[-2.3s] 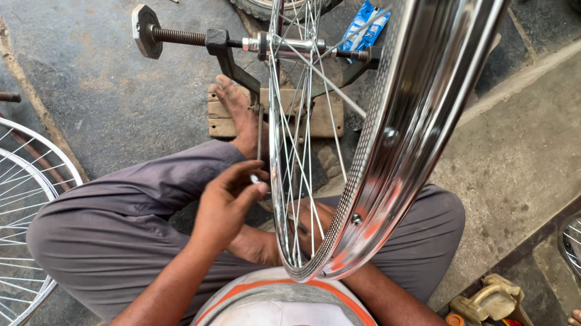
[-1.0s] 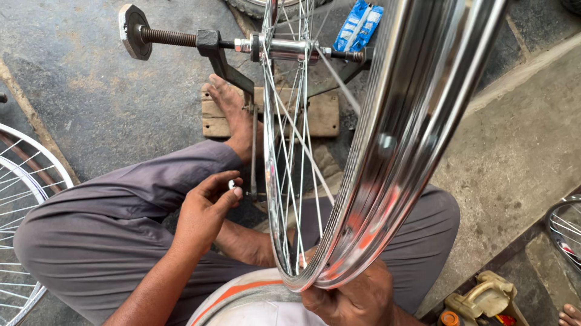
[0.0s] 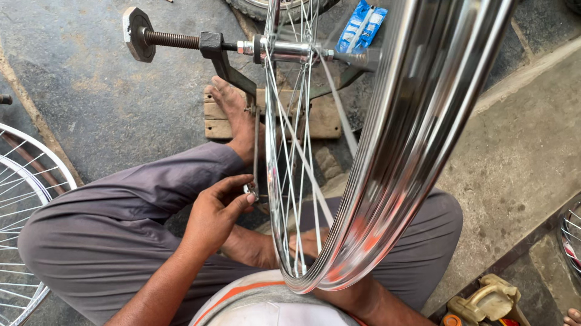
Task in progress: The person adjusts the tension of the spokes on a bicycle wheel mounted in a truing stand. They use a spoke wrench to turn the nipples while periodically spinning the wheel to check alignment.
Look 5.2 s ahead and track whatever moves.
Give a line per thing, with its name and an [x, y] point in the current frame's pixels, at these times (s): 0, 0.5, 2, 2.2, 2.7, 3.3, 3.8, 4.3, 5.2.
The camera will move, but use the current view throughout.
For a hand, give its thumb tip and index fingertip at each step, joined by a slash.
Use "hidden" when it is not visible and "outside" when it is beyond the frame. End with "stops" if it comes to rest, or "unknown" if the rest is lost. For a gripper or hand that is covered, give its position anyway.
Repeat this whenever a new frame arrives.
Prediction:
small silver spoke wrench: [248, 189] [251, 190] [277, 197] [280, 205] [279, 199] [278, 191] hidden hidden [277, 195]
left hand: [254, 196]/[253, 178] [253, 198]/[254, 180] [280, 203]/[288, 196] [280, 208]/[289, 204] [272, 186]/[280, 179] [274, 191]/[289, 187] [287, 198]/[289, 191] [284, 191]/[277, 179] [280, 204]/[282, 189]

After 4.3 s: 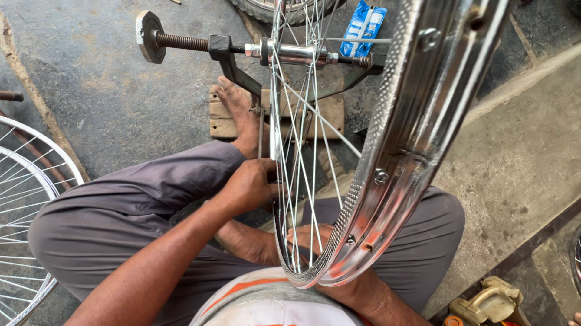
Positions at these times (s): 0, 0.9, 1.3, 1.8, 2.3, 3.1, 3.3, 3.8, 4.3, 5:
small silver spoke wrench: hidden [280, 194] [271, 198] [276, 180] [275, 180] [278, 179] [279, 180] [242, 173] [236, 185] [236, 185]
left hand: [287, 190]/[280, 178] [283, 203]/[285, 188] [275, 206]/[274, 192] [276, 188]/[276, 169] [277, 191]/[279, 174] [284, 187]/[277, 173] [279, 187]/[276, 173] [241, 180]/[244, 166] [230, 186]/[240, 173] [242, 191]/[243, 175]
right hand: [291, 268]/[295, 246] [294, 277]/[298, 253] [290, 265]/[293, 242] [291, 271]/[295, 248] [295, 278]/[299, 253] [290, 268]/[295, 244] [296, 277]/[305, 249] [300, 286]/[306, 259] [291, 261]/[292, 229] [285, 260]/[290, 229]

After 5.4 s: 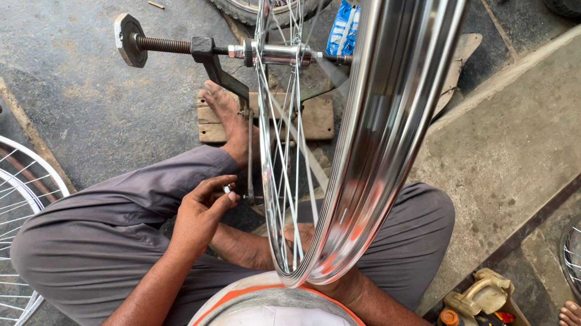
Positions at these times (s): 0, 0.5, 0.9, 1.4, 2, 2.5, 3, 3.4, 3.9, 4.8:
small silver spoke wrench: [227, 189] [230, 189] [232, 187] [234, 186] [236, 188] [264, 195] [267, 189] [270, 195] [268, 194] [269, 185]
left hand: [233, 196]/[235, 179] [235, 196]/[235, 178] [236, 195]/[236, 176] [238, 194]/[238, 175] [240, 197]/[239, 177] [265, 204]/[265, 185] [267, 193]/[272, 181] [274, 201]/[283, 192] [277, 203]/[270, 185] [269, 194]/[276, 184]
right hand: [279, 264]/[281, 235] [279, 266]/[281, 237] [279, 262]/[281, 236] [292, 285]/[301, 254] [284, 268]/[286, 245] [286, 275]/[287, 242] [286, 273]/[287, 242] [290, 274]/[289, 247] [290, 274]/[289, 250] [286, 271]/[285, 248]

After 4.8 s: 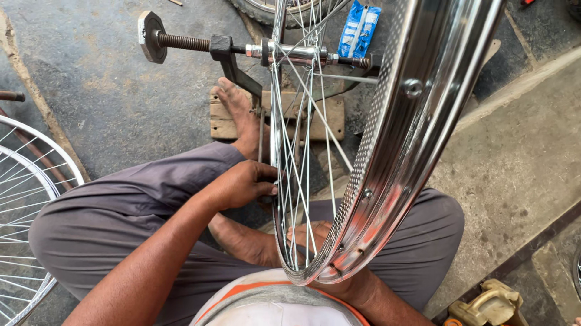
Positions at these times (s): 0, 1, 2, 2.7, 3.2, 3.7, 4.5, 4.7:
small silver spoke wrench: [277, 184] [278, 184] [266, 186] [278, 196] [284, 215] [279, 193] [255, 196] [231, 182]
left hand: [276, 192]/[284, 183] [282, 192]/[276, 176] [273, 196]/[269, 180] [282, 207]/[290, 197] [284, 225]/[293, 213] [282, 202]/[282, 185] [261, 206]/[260, 187] [238, 190]/[237, 173]
right hand: [290, 270]/[291, 247] [287, 268]/[288, 247] [286, 271]/[288, 251] [287, 271]/[290, 253] [298, 284]/[302, 264] [285, 237]/[286, 218] [284, 241]/[284, 215] [308, 286]/[315, 254]

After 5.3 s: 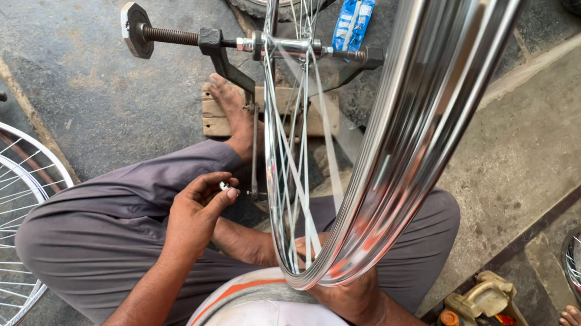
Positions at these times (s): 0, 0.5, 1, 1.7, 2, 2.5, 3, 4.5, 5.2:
small silver spoke wrench: [224, 186] [227, 187] [229, 187] [232, 186] [240, 190] [269, 182] hidden [271, 178] [273, 201]
left hand: [233, 194]/[230, 177] [236, 194]/[234, 178] [237, 193]/[235, 177] [238, 195]/[236, 177] [244, 198]/[245, 179] [271, 188]/[270, 171] [273, 191]/[272, 172] [271, 182]/[270, 171] [273, 207]/[285, 198]

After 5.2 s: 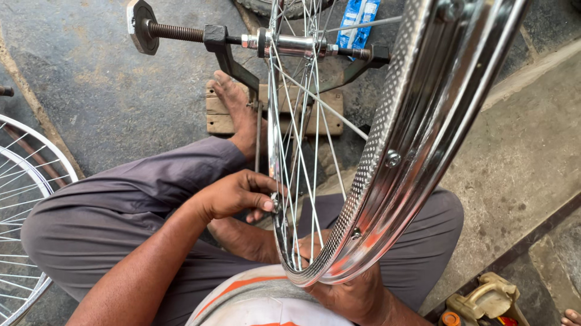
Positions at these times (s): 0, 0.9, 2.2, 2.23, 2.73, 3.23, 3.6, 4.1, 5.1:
small silver spoke wrench: [275, 199] hidden [273, 176] [273, 175] [275, 182] hidden hidden hidden hidden
left hand: [275, 205]/[287, 196] [285, 188]/[280, 167] [272, 180]/[271, 167] [268, 179]/[268, 166] [258, 186]/[258, 184] [253, 178]/[250, 180] [251, 108]/[249, 83] [243, 46]/[240, 55] [240, 58]/[236, 59]
right hand: [294, 279]/[300, 258] [292, 259]/[296, 237] [286, 180]/[288, 162] [283, 181]/[283, 164] [273, 192]/[272, 175] [274, 184]/[276, 166] [334, 106]/[331, 95] outside [335, 56]/[335, 51]

